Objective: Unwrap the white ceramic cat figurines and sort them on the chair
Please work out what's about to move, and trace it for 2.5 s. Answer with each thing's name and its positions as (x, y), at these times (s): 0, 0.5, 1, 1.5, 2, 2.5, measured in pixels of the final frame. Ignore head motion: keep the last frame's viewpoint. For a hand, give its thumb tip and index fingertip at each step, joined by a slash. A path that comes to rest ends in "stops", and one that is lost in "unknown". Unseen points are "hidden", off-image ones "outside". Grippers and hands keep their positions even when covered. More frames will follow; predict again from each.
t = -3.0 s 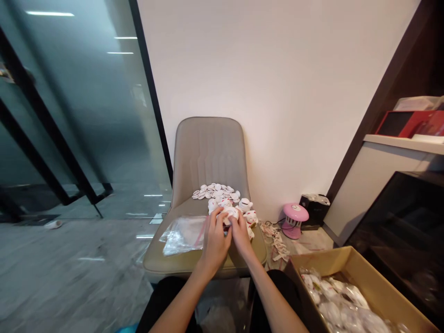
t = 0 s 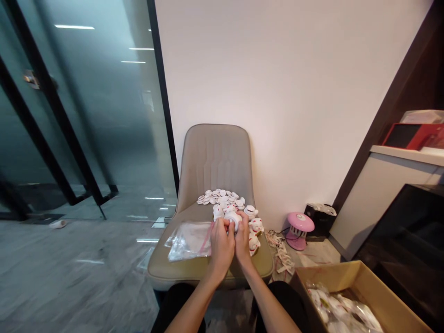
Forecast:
white ceramic cat figurine: (233, 220) (234, 218) (219, 223) (207, 228) (204, 229) (204, 223)
left hand: (232, 222)/(231, 227) (225, 217)/(224, 220) (217, 215)/(223, 214) (204, 214)/(214, 216) (204, 215)/(206, 219) (201, 212)/(206, 215)
right hand: (241, 221)/(237, 214) (232, 221)/(238, 210) (220, 236)/(222, 215) (212, 245)/(207, 224) (228, 231)/(223, 224) (221, 235)/(215, 232)

